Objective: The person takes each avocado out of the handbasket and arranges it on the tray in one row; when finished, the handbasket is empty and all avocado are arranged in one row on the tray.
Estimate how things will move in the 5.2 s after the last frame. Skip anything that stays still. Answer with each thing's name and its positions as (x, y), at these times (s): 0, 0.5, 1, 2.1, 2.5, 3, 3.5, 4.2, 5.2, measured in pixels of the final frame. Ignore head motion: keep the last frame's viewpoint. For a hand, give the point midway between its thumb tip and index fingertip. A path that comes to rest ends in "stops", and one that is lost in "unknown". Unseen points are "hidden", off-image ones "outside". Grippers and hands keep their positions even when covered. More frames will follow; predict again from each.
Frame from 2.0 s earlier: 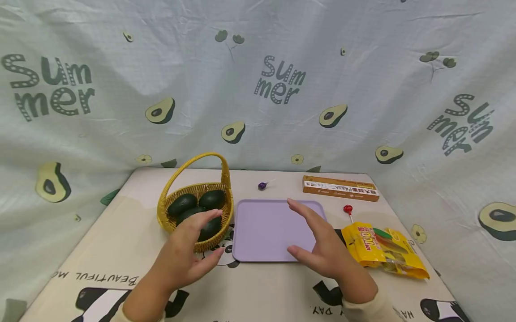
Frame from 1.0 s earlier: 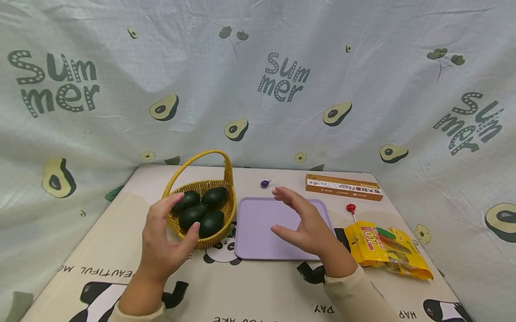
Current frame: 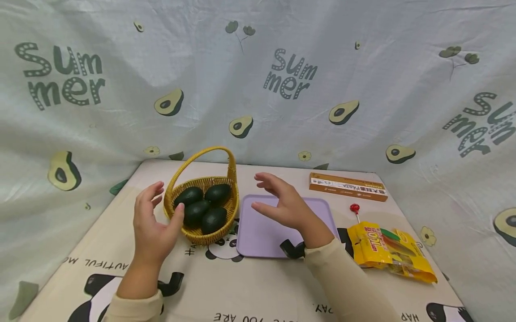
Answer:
left hand: (169, 194) (163, 197) (166, 202) (167, 207) stops
right hand: (250, 190) (239, 186) (230, 182) (215, 178) (210, 181) (208, 182) (204, 183) (201, 190) (201, 188)

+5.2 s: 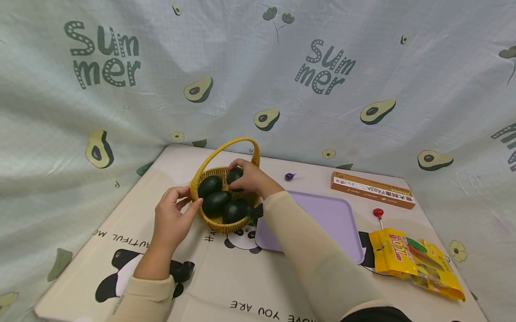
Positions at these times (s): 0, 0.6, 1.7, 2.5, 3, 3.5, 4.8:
dark green avocado: (236, 179) (242, 181) (265, 194) (272, 204) (274, 209) (269, 213) (267, 215)
right hand: (225, 179) (232, 182) (253, 196) (262, 204) (264, 209) (261, 211) (273, 203)

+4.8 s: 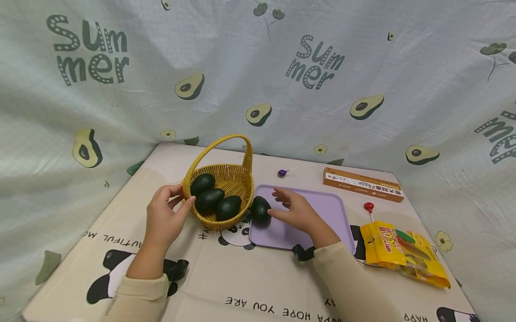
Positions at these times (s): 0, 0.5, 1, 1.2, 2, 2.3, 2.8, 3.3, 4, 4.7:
dark green avocado: (228, 207) (228, 207) (228, 207) (228, 207) (228, 207) (228, 207) (228, 210) (226, 210) (228, 207) (229, 188)
right hand: (267, 199) (263, 193) (251, 188) (246, 189) (227, 195) (222, 197) (219, 202) (218, 203) (220, 199) (218, 187)

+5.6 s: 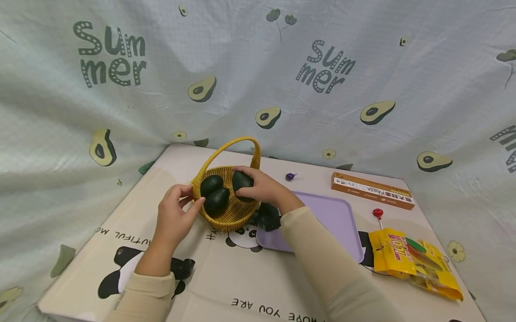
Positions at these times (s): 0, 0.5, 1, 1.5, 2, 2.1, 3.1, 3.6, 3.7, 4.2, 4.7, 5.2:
dark green avocado: (244, 185) (253, 184) (263, 187) (273, 192) (282, 193) (284, 196) (288, 207) (287, 212) stops
right hand: (230, 180) (239, 184) (250, 187) (261, 191) (273, 191) (274, 193) (281, 204) (282, 210) (282, 210) (283, 209) (283, 209) (286, 207)

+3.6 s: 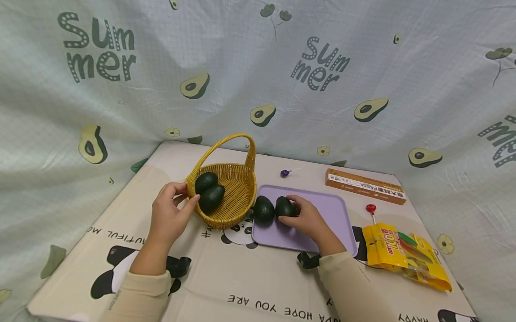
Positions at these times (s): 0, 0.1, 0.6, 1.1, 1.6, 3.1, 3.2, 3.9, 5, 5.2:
right hand: (278, 207) (278, 208) (279, 207) (279, 207) (282, 204) (272, 189) (271, 188) (259, 184) (235, 186) (232, 186)

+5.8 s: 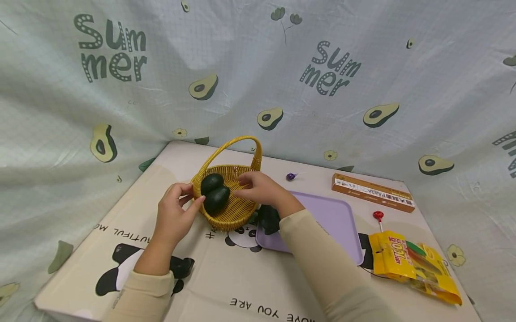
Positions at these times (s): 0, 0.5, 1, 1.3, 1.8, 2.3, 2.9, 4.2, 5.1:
dark green avocado: (217, 200) (217, 200) (217, 200) (217, 200) (216, 203) (217, 203) (217, 203) (226, 189) (244, 183)
right hand: (231, 186) (227, 186) (223, 188) (221, 188) (219, 194) (216, 192) (215, 193) (216, 187) (232, 179)

